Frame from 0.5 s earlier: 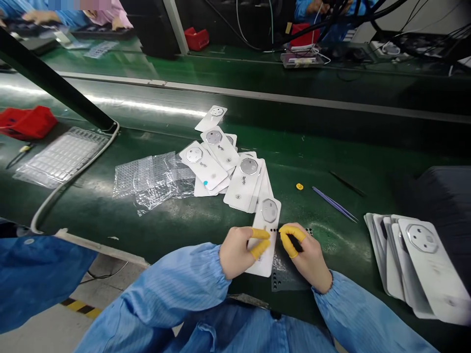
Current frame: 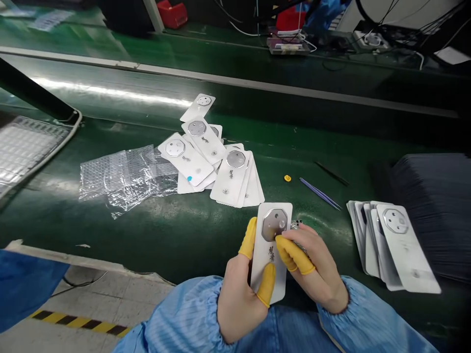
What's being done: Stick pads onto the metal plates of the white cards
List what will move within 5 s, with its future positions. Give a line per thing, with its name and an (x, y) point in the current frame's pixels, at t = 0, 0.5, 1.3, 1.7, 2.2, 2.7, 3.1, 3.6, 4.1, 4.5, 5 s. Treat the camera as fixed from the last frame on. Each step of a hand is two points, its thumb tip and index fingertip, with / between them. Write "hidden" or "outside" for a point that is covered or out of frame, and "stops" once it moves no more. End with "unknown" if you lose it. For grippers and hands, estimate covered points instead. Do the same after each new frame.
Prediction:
white card with round metal plate: (271, 253) (273, 251) (265, 254) (220, 248) (260, 273) (259, 273) (257, 273) (236, 256) (276, 262) (271, 278) (278, 284)
clear sheet of black pads: (297, 229) (297, 229) (288, 247) (285, 254) (296, 252) (286, 252) (285, 252) (301, 231) stops
left hand: (276, 269)/(260, 226) (284, 280)/(270, 236) (271, 236)/(264, 226) (222, 228)/(212, 205) (271, 246)/(273, 242) (261, 251)/(268, 249) (261, 252)/(268, 253) (237, 241)/(223, 205) (271, 268)/(276, 269) (270, 266)/(268, 279) (281, 274)/(279, 264)
right hand: (292, 253)/(282, 238) (289, 261)/(278, 245) (278, 249)/(280, 227) (297, 238)/(295, 232) (296, 234)/(292, 221) (281, 246)/(271, 235) (277, 239)/(272, 235) (288, 231)/(284, 227) (302, 271)/(278, 267) (295, 277)/(272, 263) (294, 275)/(283, 250)

